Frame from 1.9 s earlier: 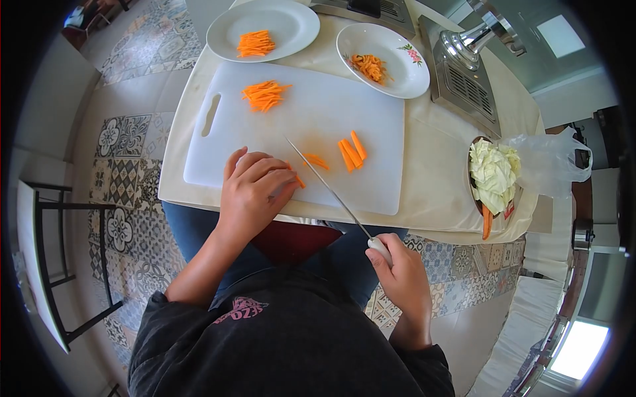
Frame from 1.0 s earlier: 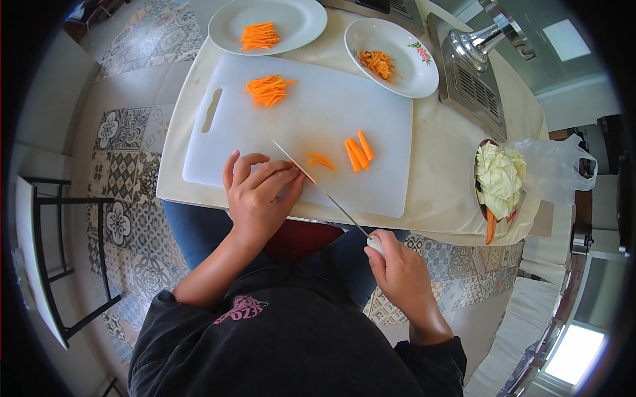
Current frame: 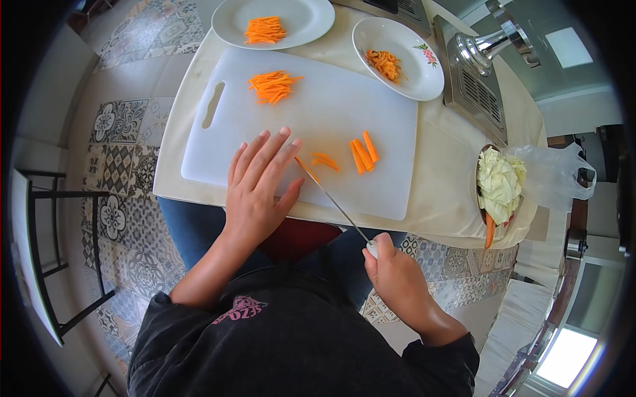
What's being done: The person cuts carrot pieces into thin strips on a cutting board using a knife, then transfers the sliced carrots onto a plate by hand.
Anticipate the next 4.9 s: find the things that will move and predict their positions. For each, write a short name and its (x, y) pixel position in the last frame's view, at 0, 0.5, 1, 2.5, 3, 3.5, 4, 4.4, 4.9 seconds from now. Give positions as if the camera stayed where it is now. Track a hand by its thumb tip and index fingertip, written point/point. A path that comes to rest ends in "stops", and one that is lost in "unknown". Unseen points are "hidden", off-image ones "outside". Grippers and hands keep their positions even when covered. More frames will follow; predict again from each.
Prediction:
kitchen knife with white handle: (336, 203) (336, 200) (355, 192) (380, 201) (365, 202) (363, 205) (358, 205) (351, 221) (345, 216)
carrot stick: (307, 171) (307, 171) (307, 171) (313, 171) (313, 170) (307, 177) (297, 166) (302, 165) (302, 159)
left hand: (292, 178)/(295, 143) (290, 180)/(303, 142) (299, 198)/(300, 179) (303, 155)/(315, 142) (293, 169)/(303, 160) (292, 170)/(300, 165) (286, 175)/(280, 176) (284, 173)/(290, 163) (301, 183)/(300, 174)
right hand: (362, 253)/(380, 252) (364, 249)/(380, 246) (377, 245)/(371, 254) (389, 253)/(385, 259) (379, 255)/(379, 255) (378, 257)/(379, 256) (376, 259)/(379, 256) (369, 280)/(371, 270) (362, 273)/(368, 263)

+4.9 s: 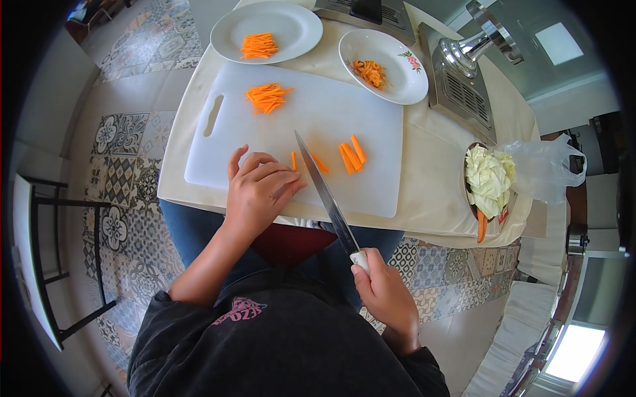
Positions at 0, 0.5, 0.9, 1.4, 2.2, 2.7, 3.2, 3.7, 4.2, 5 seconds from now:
carrot stick: (294, 162) (297, 171) (291, 171) (304, 175) (301, 171) stops
left hand: (294, 184)/(293, 176) (287, 175)/(294, 165) (281, 178)/(284, 169) (290, 172)/(294, 165) (294, 177)/(290, 158) (291, 190)/(294, 175) stops
right hand: (354, 267)/(360, 259) (356, 263)/(361, 255) (355, 268)/(360, 257) (362, 263)/(367, 251) (354, 255)/(361, 245) (362, 255)/(370, 243) (361, 252)/(370, 242) stops

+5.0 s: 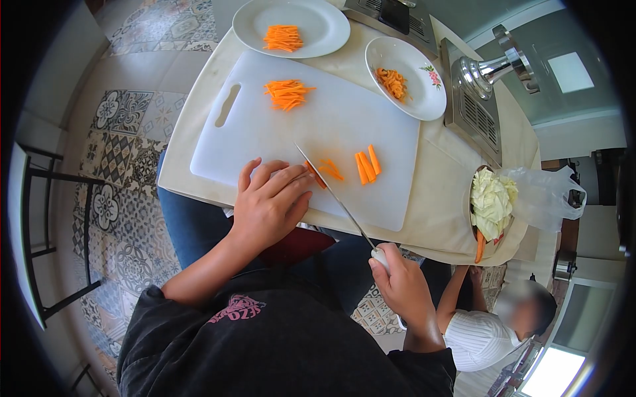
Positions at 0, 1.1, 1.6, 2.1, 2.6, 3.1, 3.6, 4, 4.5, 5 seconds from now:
kitchen knife with white handle: (346, 211) (346, 209) (368, 200) (359, 205) (344, 208) (337, 209) (329, 210) (328, 209) (328, 211) (321, 210)
left hand: (301, 193)/(311, 177) (303, 193)/(311, 174) (305, 177)/(312, 168) (309, 167)/(316, 161) (311, 154)/(342, 128) (303, 164)/(337, 148) (304, 160)/(338, 151) (306, 163)/(343, 152) (306, 163)/(346, 152) (299, 159)/(337, 152)
right hand: (370, 262)/(379, 253) (370, 259)/(376, 252) (381, 259)/(384, 252) (374, 261)/(377, 255) (352, 267)/(360, 264) unknown

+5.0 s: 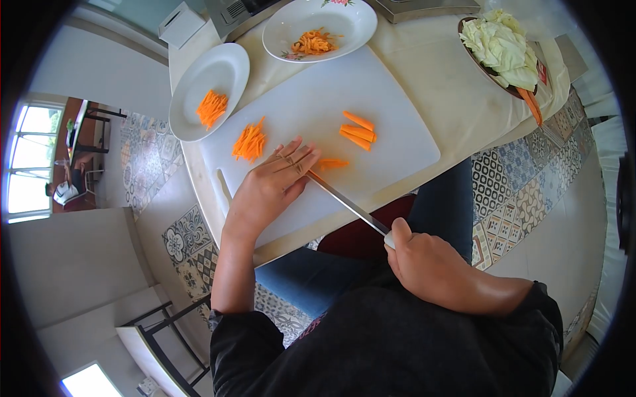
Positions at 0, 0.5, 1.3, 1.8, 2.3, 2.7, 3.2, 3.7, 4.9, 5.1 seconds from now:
kitchen knife with white handle: (350, 204) (360, 204) (347, 209) (346, 206) (347, 206) (343, 200) (355, 196) (362, 186) (349, 201) (348, 200)
left hand: (299, 181)/(318, 150) (300, 197)/(295, 180) (312, 208)/(309, 190) (311, 208)/(310, 190) (311, 207)/(311, 190) (311, 207)/(310, 190) (310, 208)/(311, 186) (310, 207)/(312, 183) (310, 206)/(314, 190) (309, 206)/(313, 190)
right hand: (387, 249)/(401, 243) (396, 243)/(409, 234) (389, 249)/(402, 239) (389, 244)/(401, 235) (388, 244)/(402, 235) (394, 237)/(408, 227) (398, 229)/(411, 220) (414, 224)/(428, 215) (392, 233)/(407, 227) (391, 233)/(406, 227)

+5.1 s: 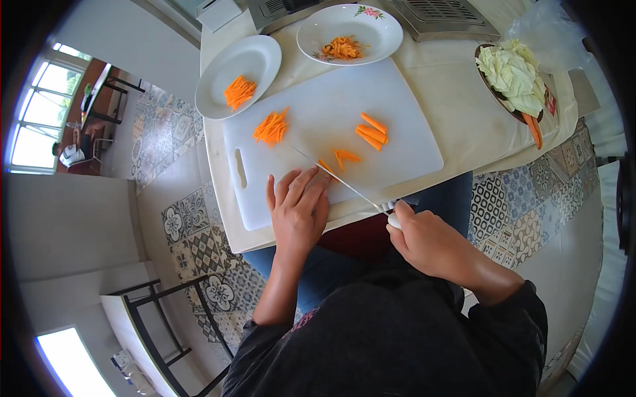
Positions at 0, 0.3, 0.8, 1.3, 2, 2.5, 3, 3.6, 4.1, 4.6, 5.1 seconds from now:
kitchen knife with white handle: (356, 192) (349, 189) (368, 186) (367, 189) (366, 186) (358, 188) (357, 188) (352, 187) (356, 187) (364, 180) (359, 166)
carrot stick: (327, 170) (326, 173) (334, 179) (328, 172) (332, 164) (327, 169) (326, 167) (325, 168) (328, 169) (328, 160) (273, 146)
left hand: (318, 193)/(324, 179) (321, 195)/(327, 180) (329, 192)/(323, 177) (325, 184)/(320, 172) (328, 173)/(323, 166) (324, 178)/(319, 172) (328, 179)/(327, 173) (326, 179)/(325, 174) (327, 176)/(320, 176) (324, 167)/(318, 166) (277, 154)/(275, 153)
right hand: (391, 227)/(405, 223) (384, 227)/(397, 224) (402, 228)/(418, 224) (401, 234)/(414, 230) (400, 230)/(412, 223) (393, 234)/(405, 228) (391, 232)/(404, 225) (380, 228)/(394, 220) (390, 229)/(404, 223) (393, 224)/(404, 219) (393, 228)/(399, 209)

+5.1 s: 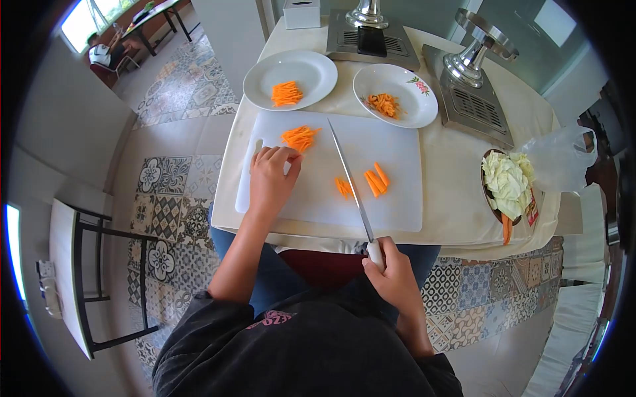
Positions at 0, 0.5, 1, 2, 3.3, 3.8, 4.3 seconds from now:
kitchen knife with white handle: (358, 201) (396, 173) (414, 167) (410, 166) (386, 198) (371, 217) (362, 214)
carrot stick: (297, 153) (295, 139) hidden hidden hidden hidden hidden
thin carrot strip: (338, 186) (338, 186) (341, 187) (294, 144) hidden hidden hidden
short carrot slice: hidden hidden hidden (341, 188) (333, 198) stops
left hand: (296, 161)/(295, 159) (289, 144)/(290, 139) (335, 194)/(337, 180) (289, 148)/(286, 145) (321, 198)/(323, 192) (320, 217)/(325, 202) (320, 217)/(327, 201)
right hand: (364, 260)/(373, 248) (411, 226)/(421, 212) (417, 219)/(427, 208) (414, 219)/(425, 208) (412, 240)/(419, 227) (406, 251)/(414, 246) (396, 242)/(406, 238)

